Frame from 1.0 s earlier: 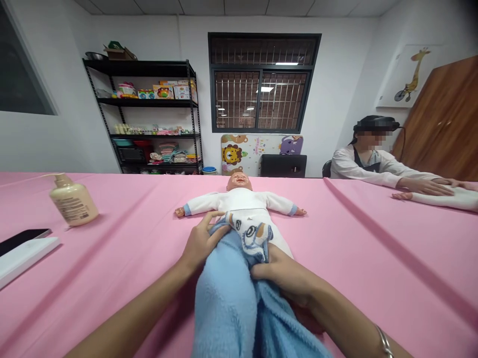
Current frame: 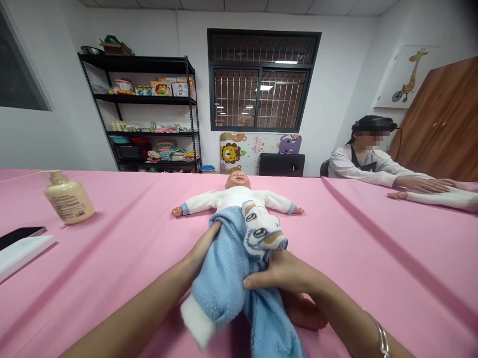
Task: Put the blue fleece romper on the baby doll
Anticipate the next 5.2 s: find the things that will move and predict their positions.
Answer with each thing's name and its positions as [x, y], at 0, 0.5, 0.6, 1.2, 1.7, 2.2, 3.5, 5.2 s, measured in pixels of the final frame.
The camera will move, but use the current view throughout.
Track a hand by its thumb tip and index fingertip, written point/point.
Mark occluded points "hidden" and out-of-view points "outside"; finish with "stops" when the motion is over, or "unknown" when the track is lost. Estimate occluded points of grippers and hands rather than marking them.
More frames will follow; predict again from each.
blue fleece romper: [243, 266] [254, 268] [253, 268] [248, 264] [246, 265] [260, 296] [273, 313] [266, 268]
baby doll: [239, 202] [239, 202] [238, 202] [240, 203] [239, 205] [246, 209] [243, 214] [242, 215]
right hand: [245, 280]/[237, 245] [259, 239]/[253, 227] [256, 241]/[252, 230] [248, 245]/[243, 232] [254, 235]/[254, 231] [252, 254]/[248, 249] [267, 221]/[270, 199] [262, 226]/[255, 233]

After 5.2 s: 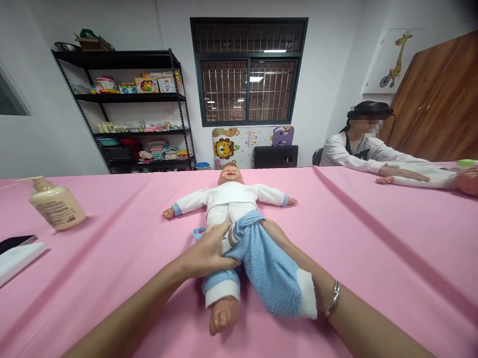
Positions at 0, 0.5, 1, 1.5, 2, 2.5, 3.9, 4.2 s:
blue fleece romper: [255, 257] [248, 253] [238, 237] [233, 239] [234, 241] [238, 247] [229, 250] [237, 251]
baby doll: [232, 209] [233, 210] [235, 214] [233, 217] [233, 219] [236, 222] [227, 220] [234, 222]
left hand: [239, 261]/[237, 243] [226, 235]/[231, 232] [211, 216]/[203, 208] [208, 213]/[212, 211] [208, 213]/[214, 218] unknown
right hand: [251, 218]/[245, 225] [253, 229]/[253, 231] [267, 220]/[262, 212] [255, 220]/[253, 221] [255, 216]/[251, 213] [260, 217]/[254, 214] [256, 212]/[252, 210] [260, 209]/[252, 207]

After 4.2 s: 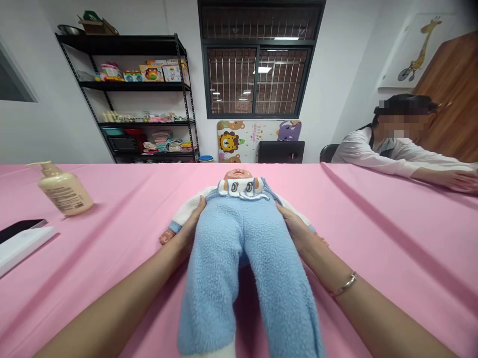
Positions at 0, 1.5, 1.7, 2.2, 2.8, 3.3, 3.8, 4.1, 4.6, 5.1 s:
blue fleece romper: [243, 244] hidden [260, 246] [257, 262] [254, 258] [258, 256] [254, 255] [251, 257] [256, 257] [261, 260]
baby doll: [241, 214] hidden [250, 226] [250, 230] [247, 227] stops

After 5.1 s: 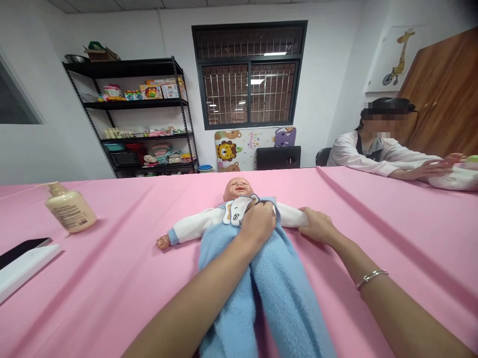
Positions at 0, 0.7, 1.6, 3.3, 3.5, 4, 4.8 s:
blue fleece romper: [261, 266] [260, 273] [259, 269] [256, 268] [253, 266] [248, 266] [251, 260]
left hand: [269, 211]/[271, 204] [271, 213]/[275, 212] [279, 214]/[280, 207] [285, 210]/[276, 188] [244, 209]/[239, 203] [234, 221]/[226, 230] [222, 228]/[219, 237]

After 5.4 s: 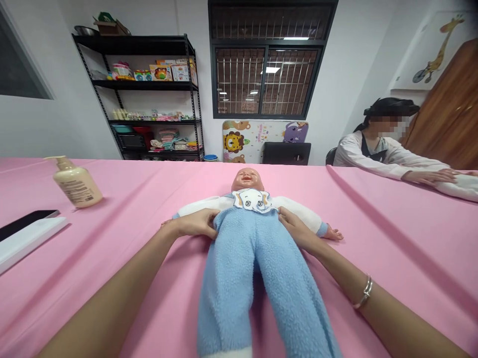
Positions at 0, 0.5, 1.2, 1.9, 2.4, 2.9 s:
left hand: [219, 239]/[226, 229] [229, 227]/[238, 205] [214, 228]/[215, 229] [221, 198]/[223, 209] [211, 187]/[203, 201] [222, 195]/[220, 206]

